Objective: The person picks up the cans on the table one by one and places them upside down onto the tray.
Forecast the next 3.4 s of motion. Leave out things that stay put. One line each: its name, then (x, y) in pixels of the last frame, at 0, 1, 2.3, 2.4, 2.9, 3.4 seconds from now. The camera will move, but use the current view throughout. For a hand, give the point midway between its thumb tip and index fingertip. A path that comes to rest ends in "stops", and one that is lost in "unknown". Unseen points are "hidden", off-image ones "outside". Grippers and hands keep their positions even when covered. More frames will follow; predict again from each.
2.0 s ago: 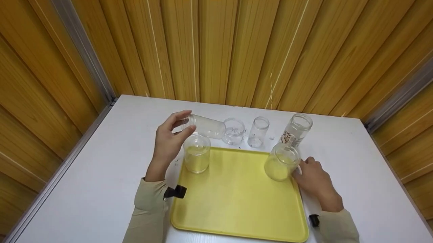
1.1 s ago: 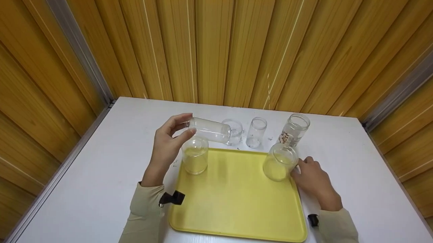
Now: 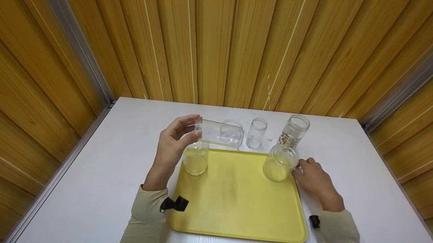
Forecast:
right hand: (298, 171) (306, 164) (301, 146) (299, 145) (295, 144) (287, 140)

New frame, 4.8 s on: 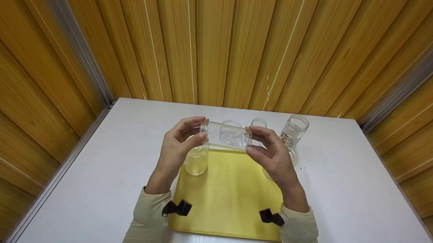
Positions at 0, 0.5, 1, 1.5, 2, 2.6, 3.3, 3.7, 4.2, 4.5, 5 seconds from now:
tall clear glass jar: (227, 135) (228, 135) (228, 136) (228, 136) (230, 137) (238, 135) (240, 138) (240, 140) (240, 142) (238, 146) (233, 156)
left hand: (209, 129) (210, 130) (210, 131) (210, 131) (211, 131) (197, 124) (180, 119) (180, 122) (182, 127) (182, 129) (182, 135)
right hand: (253, 142) (252, 143) (253, 143) (253, 144) (256, 145) (265, 143) (266, 143) (266, 145) (265, 147) (262, 151) (253, 159)

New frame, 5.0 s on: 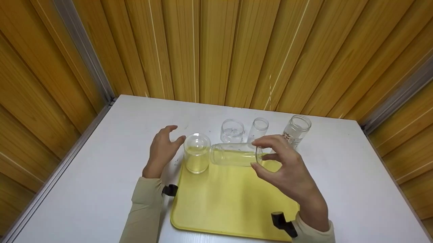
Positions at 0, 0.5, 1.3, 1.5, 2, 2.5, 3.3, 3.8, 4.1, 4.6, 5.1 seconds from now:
tall clear glass jar: (236, 155) (232, 167) (221, 181) (219, 184) (219, 189) (217, 192) (212, 194) stops
left hand: (184, 133) (187, 138) (185, 148) (185, 150) stops
right hand: (256, 158) (249, 169) (233, 184) (231, 186) (228, 190) (222, 193) (213, 194) stops

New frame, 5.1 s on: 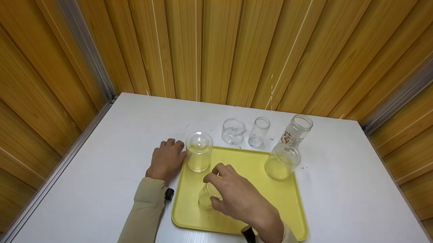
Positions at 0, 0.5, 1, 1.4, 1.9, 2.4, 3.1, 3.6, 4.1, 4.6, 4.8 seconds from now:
tall clear glass jar: (211, 194) (211, 194) (211, 195) (208, 196) (204, 199) stops
right hand: (213, 193) (212, 194) (213, 194) (210, 196) (202, 198) (200, 198) (201, 195) (205, 188) (213, 182) (219, 177) (222, 174)

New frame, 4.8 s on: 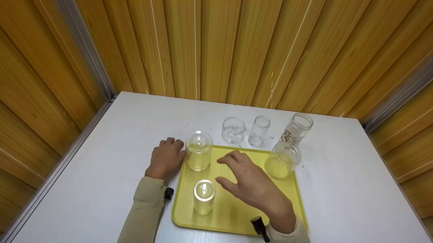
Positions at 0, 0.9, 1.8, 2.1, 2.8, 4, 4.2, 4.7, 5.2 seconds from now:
tall clear glass jar: (259, 131) (259, 131) (259, 131) (259, 131) (258, 132) (259, 126) (261, 127) (262, 134) (264, 140)
right hand: (222, 173) (250, 150) (256, 124) (261, 121) (263, 122) (272, 119) (274, 121) (277, 129) (281, 135)

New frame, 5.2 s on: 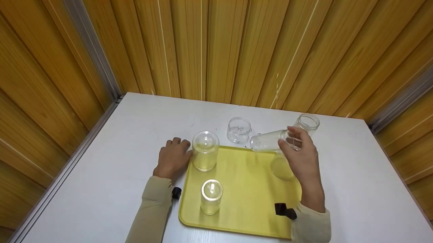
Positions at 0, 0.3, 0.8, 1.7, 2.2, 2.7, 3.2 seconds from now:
left hand: (194, 149) (194, 150) (194, 149) (192, 135) (194, 123) (213, 125) (227, 130)

